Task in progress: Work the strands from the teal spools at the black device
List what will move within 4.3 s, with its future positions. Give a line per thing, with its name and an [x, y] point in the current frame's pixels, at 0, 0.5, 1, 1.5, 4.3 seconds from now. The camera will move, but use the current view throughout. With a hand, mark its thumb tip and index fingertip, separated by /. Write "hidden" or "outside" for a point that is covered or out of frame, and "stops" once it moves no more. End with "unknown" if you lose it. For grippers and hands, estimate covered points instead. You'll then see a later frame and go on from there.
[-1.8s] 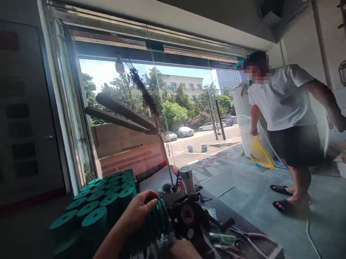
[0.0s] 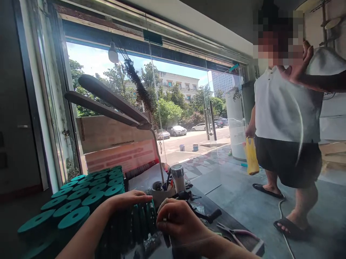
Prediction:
left hand: [154, 197]/[147, 206] [155, 198]/[146, 207] [155, 197]/[147, 207] [154, 197]/[149, 209] [146, 185]/[144, 193]
right hand: [156, 229]/[156, 229] [158, 229]/[157, 230] [160, 226]/[158, 230] [161, 222]/[161, 225] outside

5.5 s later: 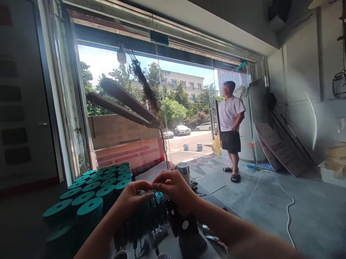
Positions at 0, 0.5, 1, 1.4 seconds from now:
row of teal spools on a spindle: [142, 214] [137, 222] [136, 223] [139, 220]
right hand: [152, 191]/[150, 191] [149, 222]/[146, 226] [148, 223]/[148, 228] [151, 212]/[149, 216]

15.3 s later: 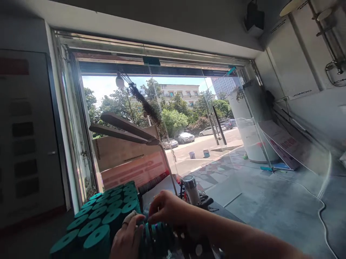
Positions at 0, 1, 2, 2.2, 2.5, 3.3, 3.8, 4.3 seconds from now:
row of teal spools on a spindle: [149, 236] [146, 236] [145, 246] [145, 246] [147, 250] [148, 247] [148, 244] [149, 243]
left hand: [140, 223]/[144, 219] [148, 223]/[149, 221] [149, 219]/[151, 222] [149, 219]/[150, 222] [150, 215]/[151, 221] stops
right hand: [149, 223]/[148, 223] [154, 232]/[156, 233] [156, 256]/outside [158, 256]/outside [153, 243]/[151, 245] [153, 238]/[149, 239] [147, 238]/[149, 232] [147, 243]/[149, 231]

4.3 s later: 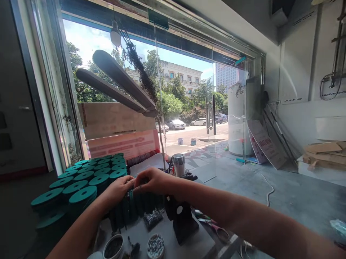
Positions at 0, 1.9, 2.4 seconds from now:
left hand: [139, 179]/[136, 185] [135, 184]/[137, 186] [136, 185]/[138, 187]
right hand: [133, 202]/[137, 192] [148, 251]/[149, 250] [131, 201]/[126, 202]

